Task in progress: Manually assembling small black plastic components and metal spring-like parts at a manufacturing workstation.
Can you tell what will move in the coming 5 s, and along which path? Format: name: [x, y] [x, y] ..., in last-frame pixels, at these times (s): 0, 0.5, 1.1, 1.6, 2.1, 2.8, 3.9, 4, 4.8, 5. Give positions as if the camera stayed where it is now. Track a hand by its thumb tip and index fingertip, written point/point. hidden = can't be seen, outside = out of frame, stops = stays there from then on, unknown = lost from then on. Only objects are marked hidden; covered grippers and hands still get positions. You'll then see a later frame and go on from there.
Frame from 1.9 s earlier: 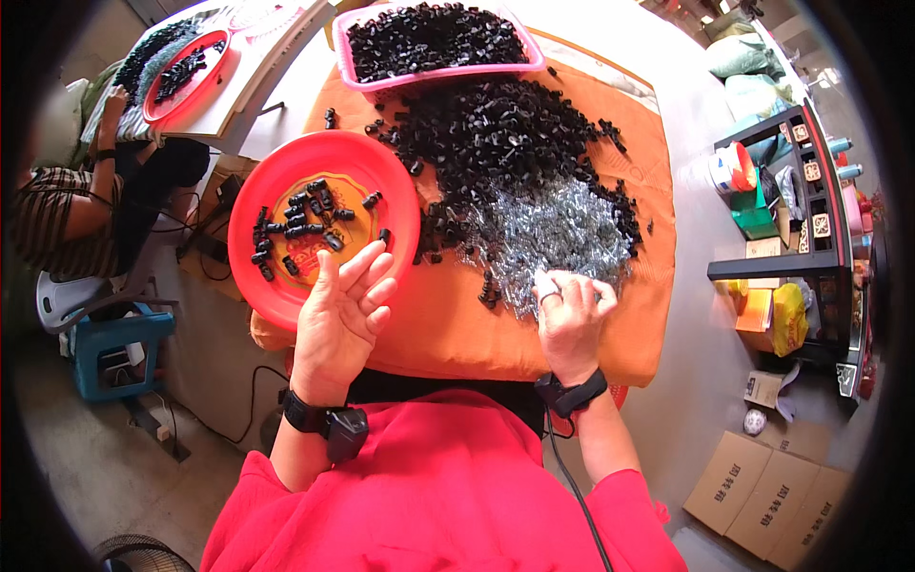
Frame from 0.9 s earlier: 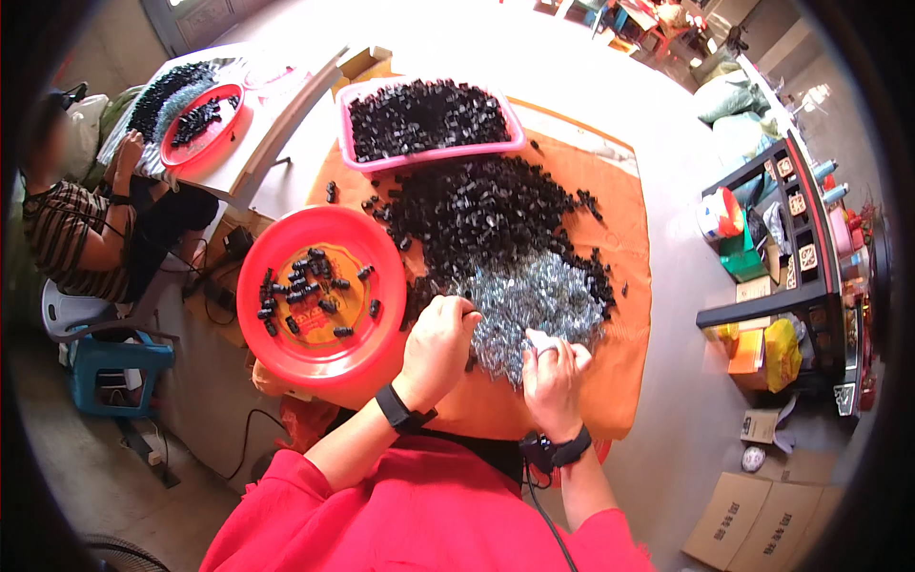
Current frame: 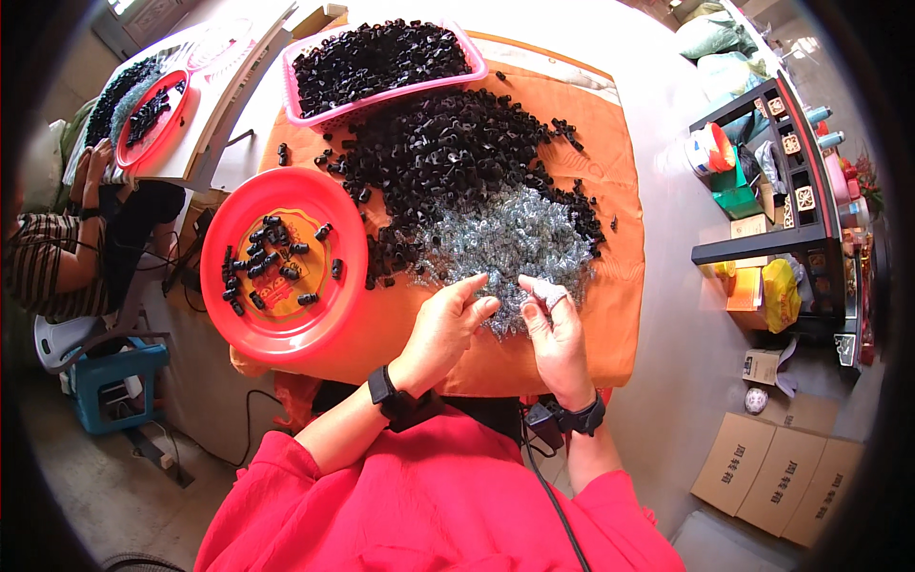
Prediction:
small black plastic clip half: hidden hidden hidden hidden [444, 317] [440, 315] [448, 343] [448, 343] [450, 352] [452, 354]
small metal spring: [520, 296] [507, 308] [474, 328] [455, 339] [456, 344] hidden hidden hidden hidden hidden
left hand: [493, 300]/[491, 299] [489, 321]/[493, 310] [435, 342]/[459, 338] [450, 352]/[457, 338] [448, 354]/[455, 342] [434, 358]/[440, 350] [442, 354]/[448, 345] [441, 354]/[448, 345] [440, 350]/[449, 354] [441, 351]/[451, 356]
right hand: [523, 306]/[524, 283] [520, 313]/[510, 296] [481, 340]/[480, 325] [464, 349]/[461, 336] [463, 352]/[457, 342] [451, 327]/[449, 312] [453, 342]/[456, 335] [454, 342]/[456, 335] [445, 364]/[451, 340] [450, 365]/[455, 339]

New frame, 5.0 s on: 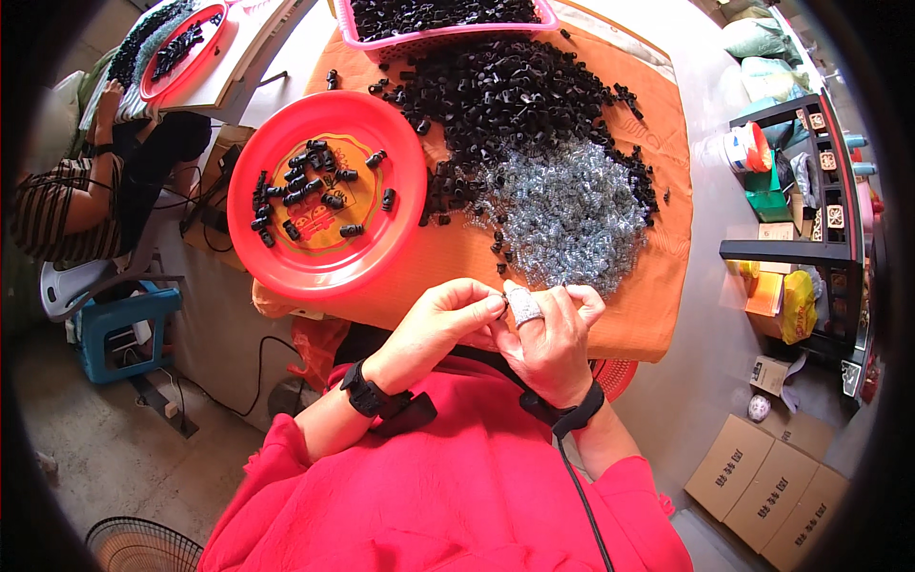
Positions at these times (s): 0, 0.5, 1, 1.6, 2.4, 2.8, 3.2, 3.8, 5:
table with orange cloth: [478, 189] [478, 189] [478, 189] [478, 189] [478, 189] [478, 189] [479, 189] [490, 169] [497, 166]
left hand: [495, 298]/[503, 306] [496, 306]/[499, 319] [313, 209]/[366, 206] [371, 315]/[380, 322] [341, 288]/[350, 277] [344, 272]/[352, 262] [346, 271]/[356, 260] [340, 269]/[351, 260] [384, 323]/[385, 319]
right hand: [501, 315]/[512, 287] [497, 326]/[512, 303] [538, 306]/[535, 280] [637, 333]/[672, 330] [648, 335]/[658, 333] [655, 323]/[654, 326] [655, 322]/[653, 324] [652, 325]/[649, 327] [524, 385]/[520, 384]

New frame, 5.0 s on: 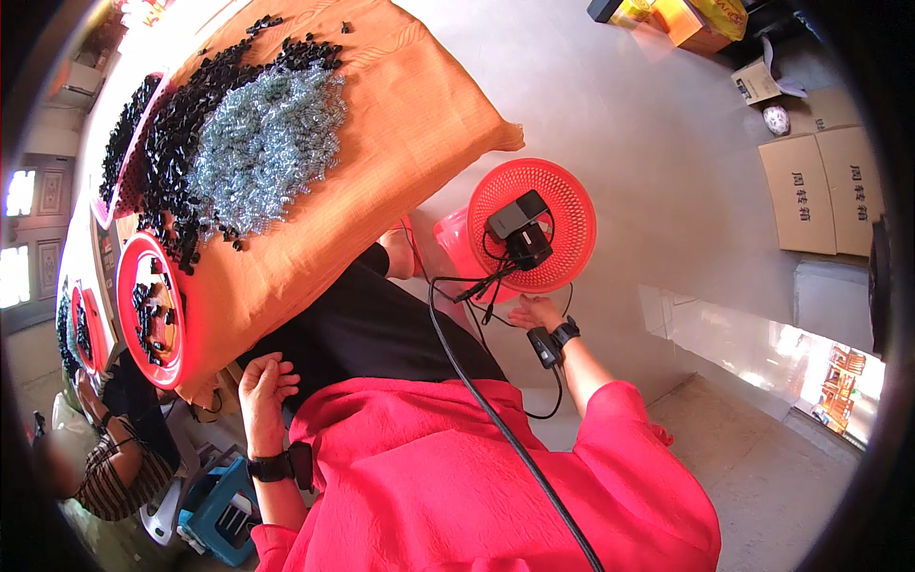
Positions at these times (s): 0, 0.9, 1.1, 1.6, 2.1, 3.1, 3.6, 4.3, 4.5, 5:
pink plastic stool: [460, 243] [466, 244] [463, 235] [481, 222] [483, 221] hidden hidden hidden hidden hidden
round red perforated basket with black devices: [532, 225] [536, 215] [533, 200] [529, 157] [524, 129] stops
left hand: [270, 361]/[277, 356] [269, 361]/[274, 356] [269, 360]/[273, 355] [270, 362]/[276, 357] [271, 364]/[278, 360] [305, 389]/[313, 380] [316, 372]/[317, 365] [334, 364]/[345, 343] [333, 342]/[343, 325] [201, 275]/[191, 265]
right hand: [518, 296]/[519, 298] [513, 283]/[512, 268] [509, 274]/[512, 260] [509, 235]/[509, 236] [520, 258]/[515, 261] [481, 299]/[476, 317] [462, 265]/[463, 292] [543, 291]/[546, 300] [506, 254]/[510, 264] [633, 195]/[623, 199]

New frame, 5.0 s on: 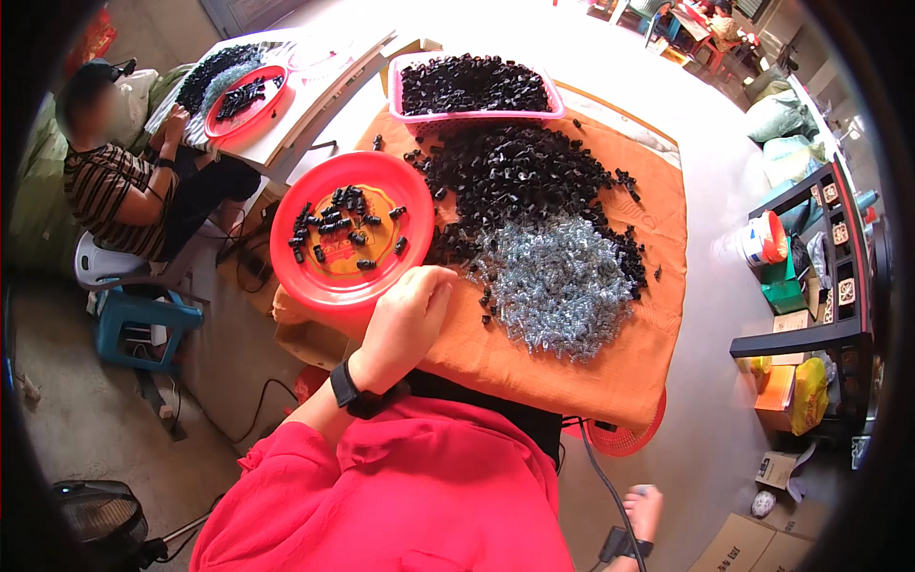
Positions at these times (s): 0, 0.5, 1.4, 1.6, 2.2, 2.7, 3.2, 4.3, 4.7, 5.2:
left hand: [447, 294]/[450, 278] [474, 261]/[466, 226] [485, 230]/[473, 191] [480, 251]/[465, 209] [454, 305]/[447, 261] [473, 286]/[484, 258] [485, 286]/[489, 269] [473, 286]/[471, 273] [489, 326]/[490, 310] [494, 365]/[497, 360]
right hand: [640, 490]/[634, 487] [594, 263]/[588, 226] [494, 212]/[484, 192] [484, 233]/[474, 211] [477, 271]/[459, 249] [582, 298]/[559, 270] [560, 336]/[562, 308] [552, 342]/[554, 325] [570, 313]/[572, 305] [564, 321]/[563, 316]

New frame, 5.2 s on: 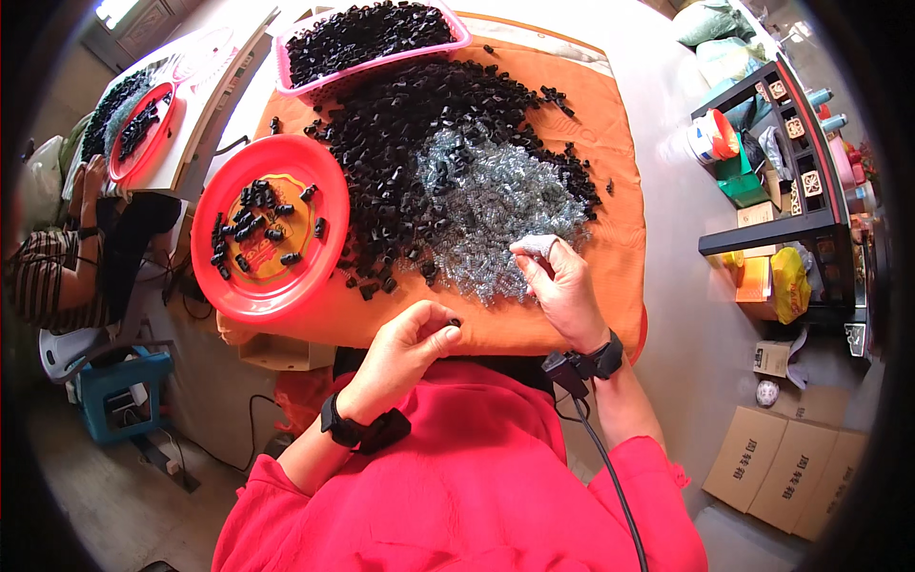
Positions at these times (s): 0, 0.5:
small black plastic clip half: [455, 323] [460, 341]
left hand: [453, 327]/[456, 320] [461, 349]/[463, 339]

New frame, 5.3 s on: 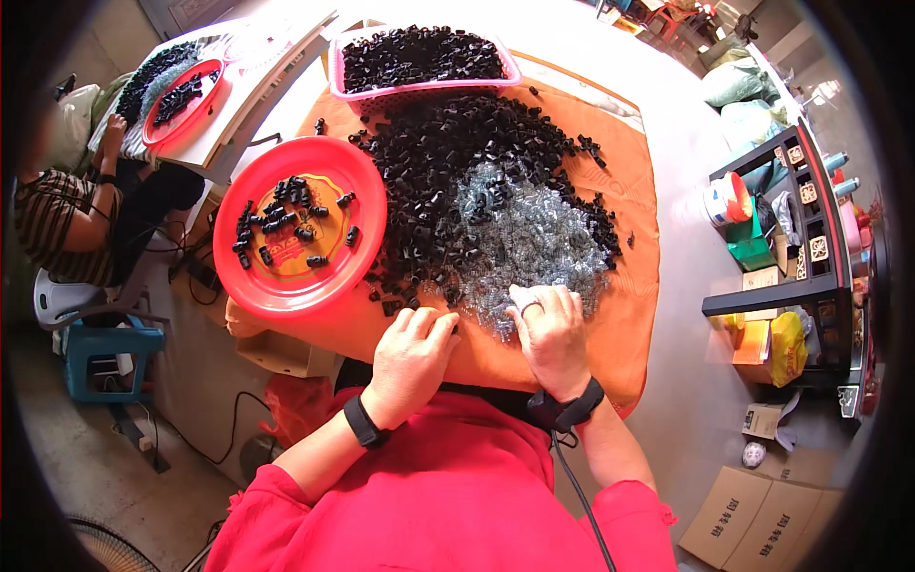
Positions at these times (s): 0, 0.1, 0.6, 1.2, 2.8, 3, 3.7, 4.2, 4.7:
small black plastic clip half: [455, 329] [458, 328] [448, 334] hidden [488, 351] [484, 346] [462, 337] [452, 362] [457, 343]
left hand: [451, 337]/[455, 318] [452, 339]/[454, 322] [449, 343]/[446, 330] [446, 346]/[463, 337] [481, 357]/[491, 342] [476, 353]/[485, 339] [456, 336]/[466, 328] [446, 367]/[457, 359] [449, 348]/[459, 338]
right hand: [518, 313]/[517, 297] [516, 313]/[518, 301] [470, 324]/[474, 311] [485, 312]/[486, 297] [501, 333]/[504, 326] [489, 342]/[492, 328] [475, 344]/[466, 312] [466, 320]/[455, 302] [493, 331]/[488, 319]

